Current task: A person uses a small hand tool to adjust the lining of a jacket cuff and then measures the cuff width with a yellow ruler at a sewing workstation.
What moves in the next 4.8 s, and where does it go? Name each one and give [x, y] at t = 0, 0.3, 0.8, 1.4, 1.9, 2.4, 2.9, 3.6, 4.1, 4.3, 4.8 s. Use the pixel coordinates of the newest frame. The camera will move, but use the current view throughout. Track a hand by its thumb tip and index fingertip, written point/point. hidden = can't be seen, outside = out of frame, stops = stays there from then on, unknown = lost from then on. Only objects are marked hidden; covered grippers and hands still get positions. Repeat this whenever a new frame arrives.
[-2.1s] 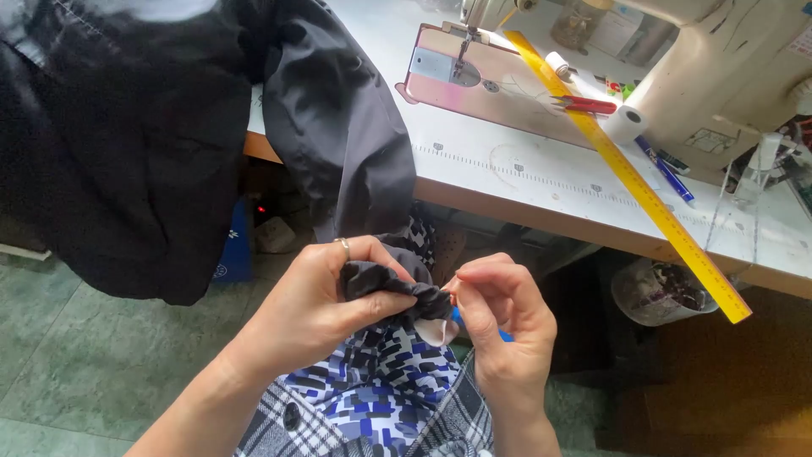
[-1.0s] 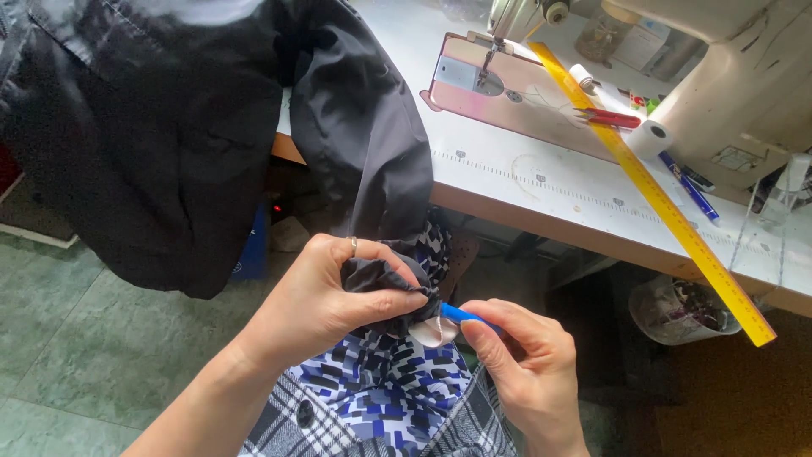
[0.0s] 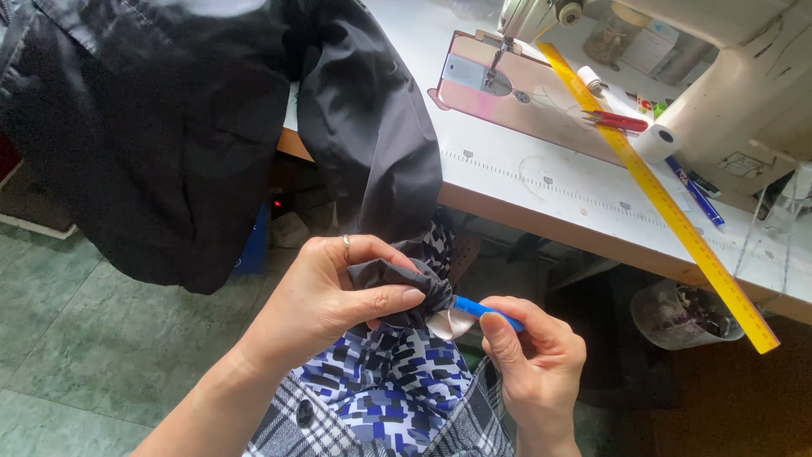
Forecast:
blue seam ripper: [478, 310] [476, 314] [506, 334] [492, 346] [489, 339] [520, 335] [524, 338] [505, 344] [495, 346] [500, 332] [516, 331]
left hand: [422, 295]/[417, 281] [433, 294]/[425, 289] [427, 296]/[418, 301] [407, 311]/[412, 316] [449, 294]/[448, 304] [425, 309]/[429, 302] [403, 280]/[425, 283] [440, 303]/[444, 295] [437, 321]/[443, 315] [441, 317]/[443, 303] [428, 292]/[410, 303]
right hand: [484, 318]/[477, 312] [471, 320]/[467, 312] [469, 322]/[482, 348] [451, 338]/[460, 357] [454, 324]/[460, 345] [489, 315]/[483, 336] [493, 319]/[486, 331] [474, 329]/[468, 343] [449, 333]/[450, 345] [464, 318]/[462, 334] [479, 314]/[475, 334]

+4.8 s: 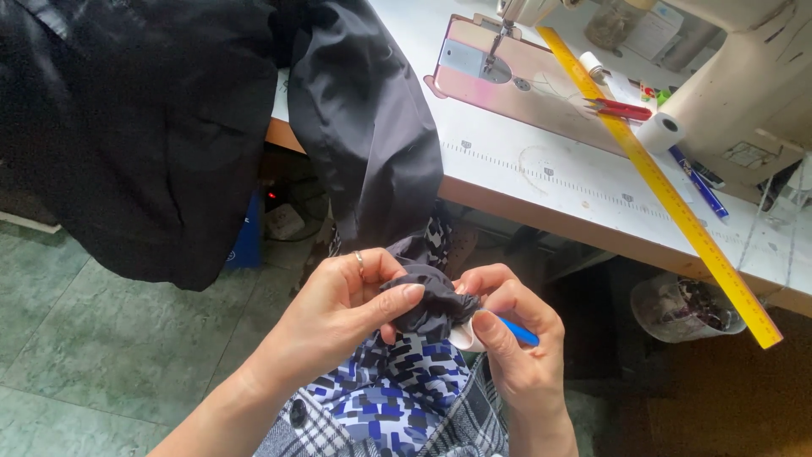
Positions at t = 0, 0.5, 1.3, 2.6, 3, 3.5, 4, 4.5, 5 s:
blue seam ripper: [515, 331] [509, 339] [500, 346] [544, 332] [540, 336] [541, 335] [536, 337] [531, 347] [523, 360]
left hand: [423, 290]/[404, 302] [437, 308]/[434, 310] [420, 315]/[417, 321] [433, 302]/[442, 304] [423, 293]/[437, 309] [425, 291]/[437, 306] [438, 308]/[441, 305] [435, 301]/[438, 313] [436, 317]/[434, 329]
right hand: [476, 314]/[472, 334] [471, 329]/[471, 348] [456, 337]/[468, 356] [508, 312]/[495, 327] [505, 319]/[492, 334] [504, 320]/[487, 327] [500, 322]/[491, 337] [492, 340]/[495, 354] [478, 353]/[495, 372]

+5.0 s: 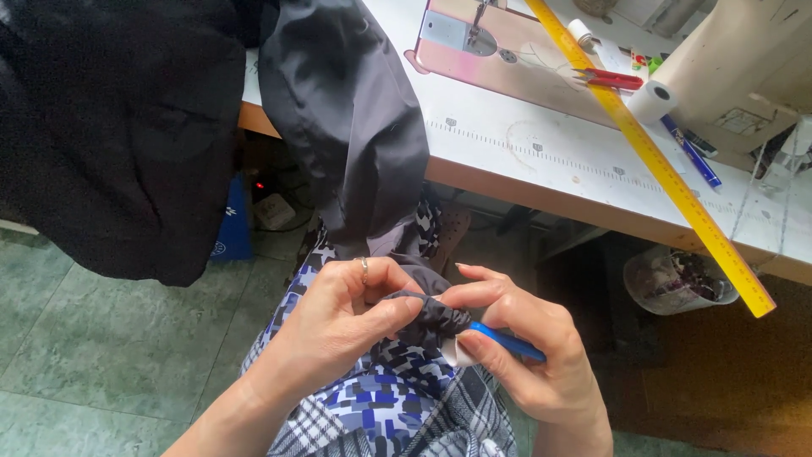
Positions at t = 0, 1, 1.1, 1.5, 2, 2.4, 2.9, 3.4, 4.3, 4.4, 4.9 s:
blue seam ripper: [507, 341] [501, 335] [497, 337] [490, 331] [592, 116] [556, 110] [563, 115] stops
black jacket: [209, 96] [212, 98] [213, 97] [212, 87] [217, 47] [208, 42] [192, 60] [196, 56] stops
left hand: [421, 300]/[419, 314] [415, 314]/[416, 320] [406, 318]/[416, 324] [395, 308]/[421, 300] [359, 263]/[380, 250] [352, 232]/[370, 226] [381, 249]/[400, 240] [318, 226]/[332, 203] [345, 243]/[343, 227] [346, 245]/[332, 238] [336, 246]/[312, 235]
right hand: [463, 336]/[482, 354] [457, 330]/[480, 350] [451, 333]/[479, 352] [448, 332]/[481, 344] [580, 103]/[571, 119] [538, 104]/[543, 105] [435, 274]/[416, 244] [471, 245]/[445, 234] [420, 262]/[410, 238] [441, 260]/[423, 250] [498, 302]/[456, 284]

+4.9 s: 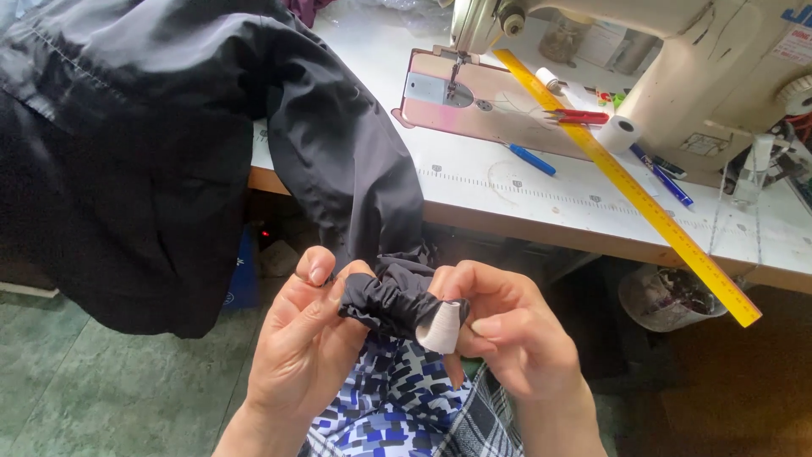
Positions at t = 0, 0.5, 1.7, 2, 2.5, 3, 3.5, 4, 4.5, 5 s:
black jacket: [222, 145] [224, 147] [217, 145] [225, 140] [229, 137] [227, 137] [226, 136] [224, 137] [256, 140] [258, 136]
left hand: [339, 289]/[318, 281] [364, 300]/[356, 309] [414, 332]/[412, 324] [391, 318]/[400, 313] [378, 284]/[369, 290] [340, 263]/[342, 275] [382, 277]/[372, 289] [391, 281]/[378, 292] [450, 271]/[445, 280] [446, 245]/[444, 244]
right hand: [482, 328]/[446, 315] [445, 297]/[462, 299] [457, 281]/[469, 282] [460, 289]/[470, 286] [457, 304]/[457, 296] [453, 279]/[471, 300] [434, 274]/[455, 263] [451, 269]/[457, 267] [520, 278]/[528, 271] [524, 272]/[527, 261]

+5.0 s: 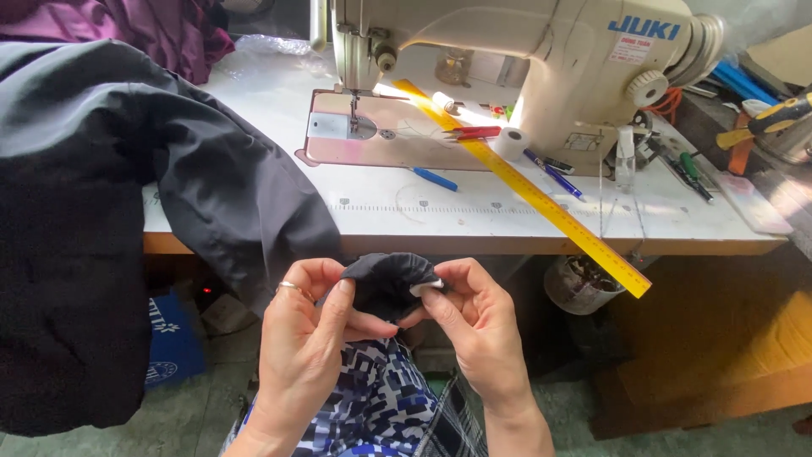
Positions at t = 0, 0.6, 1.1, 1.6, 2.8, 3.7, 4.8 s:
black jacket: [121, 209] [94, 197] [96, 201] [99, 200] [122, 205] stops
left hand: [346, 280]/[348, 278] [372, 269]/[363, 268] [339, 289]/[326, 302] [321, 293]/[310, 309] [322, 308]/[328, 304] [312, 313]/[325, 295] [306, 313]/[320, 297]
right hand: [424, 291]/[427, 280] [418, 292]/[430, 283] [406, 307]/[416, 310] [422, 303]/[434, 304] [414, 296]/[427, 300] [389, 311]/[389, 305] [385, 319]/[381, 314]

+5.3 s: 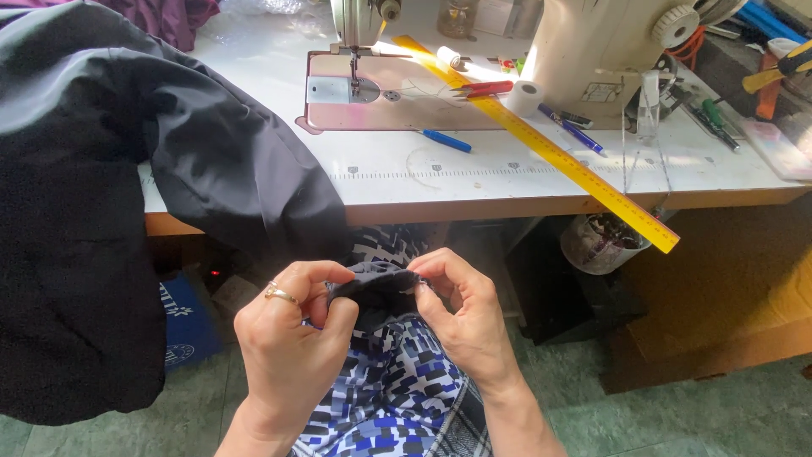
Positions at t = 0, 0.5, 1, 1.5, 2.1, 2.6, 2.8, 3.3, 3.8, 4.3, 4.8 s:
black jacket: [119, 187] [119, 188] [119, 187] [118, 187] [115, 187] [108, 186] [106, 188] [101, 187] [102, 189] stops
left hand: [329, 298]/[345, 280] [334, 304]/[352, 287] [328, 307]/[349, 286] [346, 313]/[364, 291] [349, 311]/[365, 286] [348, 316]/[367, 285] [348, 316]/[365, 285] [345, 312]/[368, 290] [348, 306]/[364, 281] [369, 319]/[378, 285] [344, 277]/[345, 277]
right hand: [414, 283]/[411, 286] [402, 292]/[413, 290] [404, 293]/[392, 268] [414, 277]/[420, 310] [411, 288]/[392, 271] [406, 281]/[409, 270] [413, 277]/[415, 276] [446, 264]/[426, 242] [416, 271]/[406, 258] [405, 276]/[408, 273] [400, 293]/[388, 272]

